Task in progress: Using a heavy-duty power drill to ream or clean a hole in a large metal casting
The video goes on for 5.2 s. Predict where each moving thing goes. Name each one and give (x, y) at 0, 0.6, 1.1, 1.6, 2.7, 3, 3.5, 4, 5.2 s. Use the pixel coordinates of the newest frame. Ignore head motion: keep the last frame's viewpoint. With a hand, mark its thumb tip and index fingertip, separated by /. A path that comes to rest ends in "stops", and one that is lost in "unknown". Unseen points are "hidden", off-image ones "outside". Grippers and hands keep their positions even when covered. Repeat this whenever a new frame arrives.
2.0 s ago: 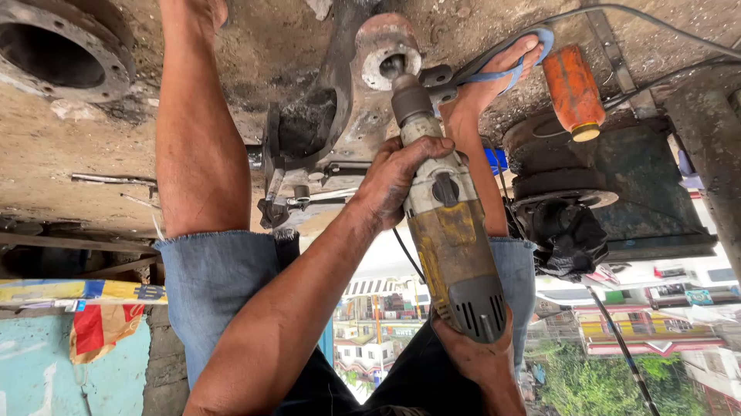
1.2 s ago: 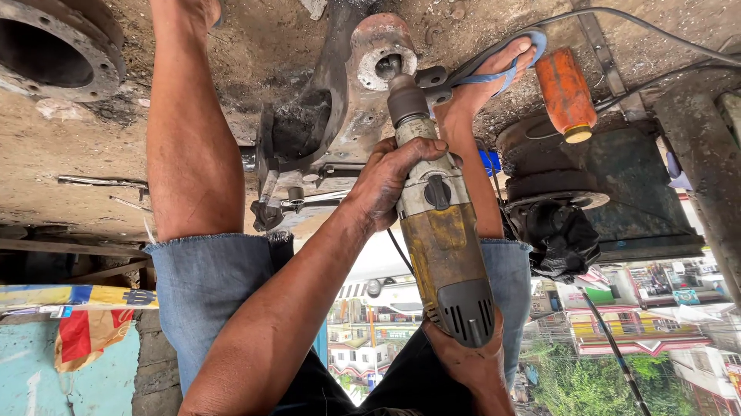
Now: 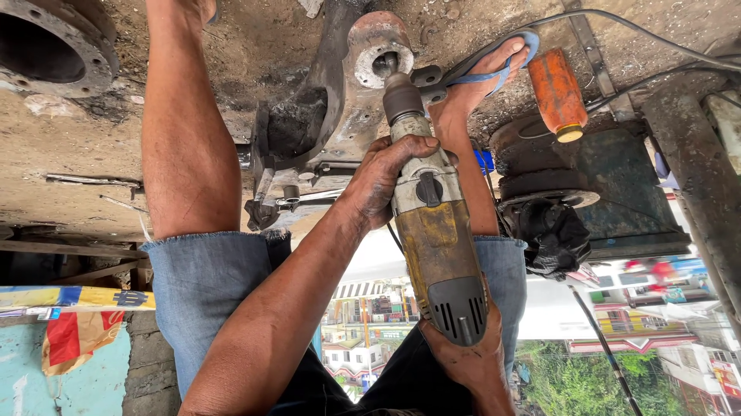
left hand: (432, 146)/(441, 151) (421, 148)/(435, 153) (431, 142)/(440, 150) (430, 144)/(438, 148) (429, 143)/(437, 148) (431, 141)/(432, 144) (432, 142)/(422, 144) (434, 142)/(413, 142) (435, 145)/(440, 148)
right hand: (425, 321)/(471, 272) (418, 324)/(468, 272) (423, 325)/(483, 283) (426, 324)/(480, 282) (423, 322)/(469, 288) (424, 321)/(475, 287) (421, 326)/(478, 292) (420, 320)/(480, 295) (418, 318)/(444, 286)

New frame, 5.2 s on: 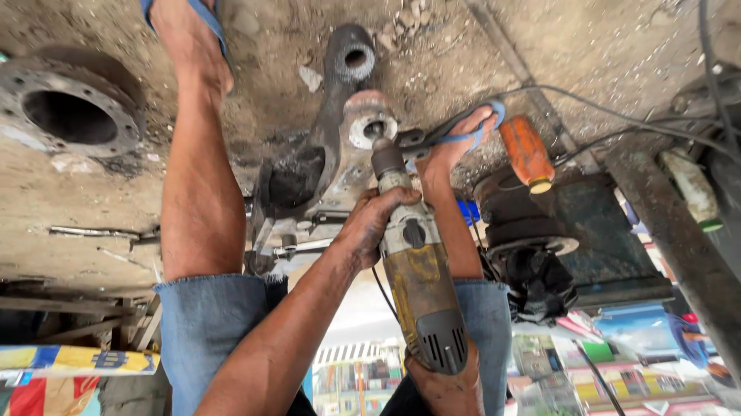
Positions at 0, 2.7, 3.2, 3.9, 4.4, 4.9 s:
left hand: (415, 198)/(420, 201) (430, 200)/(413, 196) (413, 200)/(415, 203) (411, 200)/(412, 202) (405, 203)/(412, 206) (409, 198)/(414, 204)
right hand: (410, 365)/(434, 331) (484, 107)/(496, 111) (425, 317)/(439, 301) (400, 337)/(444, 309) (406, 337)/(427, 311) (404, 348)/(440, 310)

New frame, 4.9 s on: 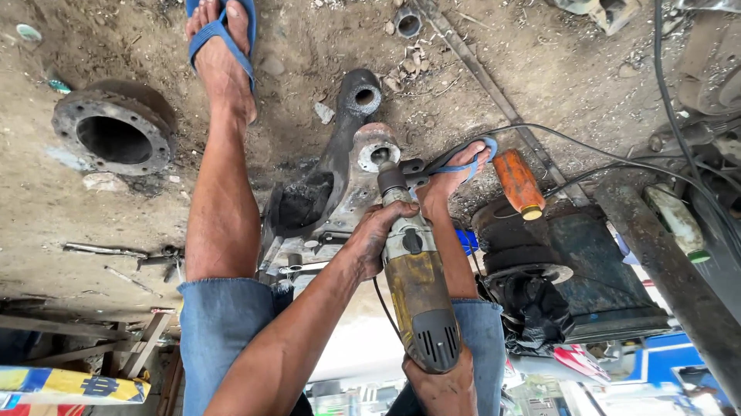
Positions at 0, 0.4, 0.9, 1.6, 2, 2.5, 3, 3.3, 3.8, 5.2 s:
yellow and grey corded power drill: (415, 262) (420, 259) (421, 257) (417, 259) (417, 258) (419, 256) (415, 260) (413, 256) (419, 254) (425, 247)
left hand: (416, 208)/(419, 215) (420, 205)/(416, 208) (421, 202)/(402, 205) (418, 205)/(396, 207) (418, 206)/(395, 206) (420, 202)/(418, 206) (415, 206)/(413, 207) (413, 206)/(412, 208) (418, 200)/(418, 204) (416, 195)/(423, 199)
right hand: (409, 356)/(443, 321) (413, 359)/(451, 329) (415, 352)/(454, 325) (409, 358)/(448, 331) (411, 360)/(455, 330) (417, 353)/(444, 330) (415, 357)/(453, 326) (416, 355)/(451, 320) (420, 352)/(439, 330) (433, 347)/(458, 312)

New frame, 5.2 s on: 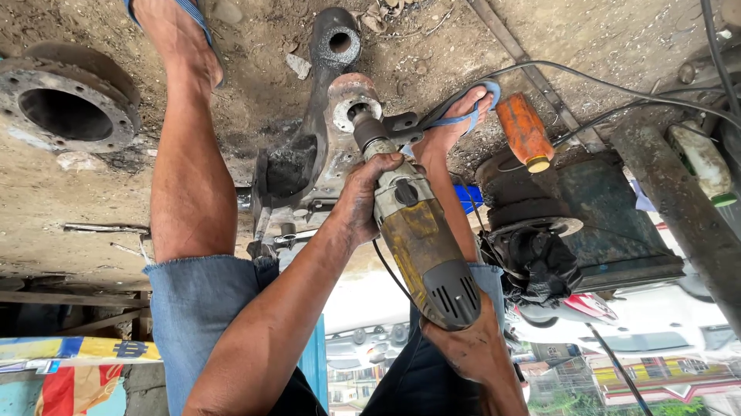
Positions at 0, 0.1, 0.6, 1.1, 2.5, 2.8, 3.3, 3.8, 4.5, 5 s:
right hand: (426, 321)/(454, 282) (426, 321)/(444, 286) (427, 323)/(453, 285) (427, 320)/(443, 290) (411, 328)/(448, 301) (406, 331)/(470, 300) (407, 331)/(458, 295) (419, 325)/(455, 288) (421, 331)/(450, 302) (418, 334)/(448, 301)

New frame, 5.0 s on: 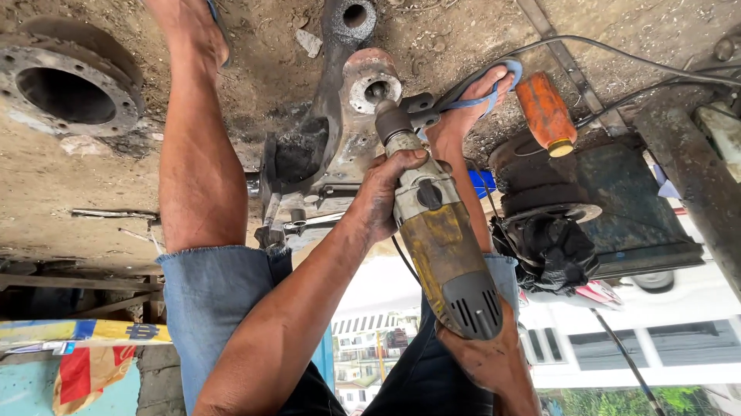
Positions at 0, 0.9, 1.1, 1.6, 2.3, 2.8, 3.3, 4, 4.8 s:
yellow and grey corded power drill: (434, 217) (433, 219) (429, 221) (431, 217) (426, 219) (422, 215) (418, 215) (426, 206) (431, 202)
right hand: (439, 326)/(469, 292) (435, 331)/(482, 290) (433, 332)/(467, 295) (437, 331)/(483, 291) (431, 331)/(471, 291) (423, 340)/(466, 296) (421, 334)/(466, 286) (440, 318)/(454, 274) (445, 315)/(462, 272)

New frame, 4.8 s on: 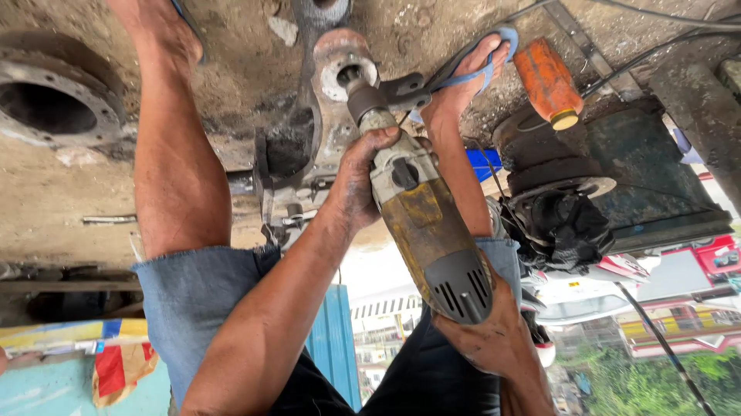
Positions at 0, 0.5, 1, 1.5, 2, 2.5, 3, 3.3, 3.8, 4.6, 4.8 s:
yellow and grey corded power drill: (413, 196) (416, 202) (411, 202) (405, 204) (402, 209) (396, 210) (402, 209) (399, 211) (396, 212) (396, 211) (411, 205)
left hand: (396, 135)/(415, 141) (397, 138)/(407, 145) (396, 137)/(406, 142) (394, 138)/(411, 148) (392, 144)/(407, 151) (391, 143)/(397, 145) (387, 143)/(411, 148) (387, 146)/(413, 154) (389, 146)/(403, 152) (393, 147)/(397, 147) (398, 137)/(410, 145)
right hand: (435, 313)/(454, 266) (434, 313)/(450, 270) (430, 316)/(457, 260) (421, 325)/(462, 264) (414, 327)/(446, 267) (404, 334)/(449, 275) (418, 319)/(435, 267) (415, 322)/(440, 260) (407, 328)/(438, 266) (408, 325)/(438, 268) (423, 328)/(470, 265)

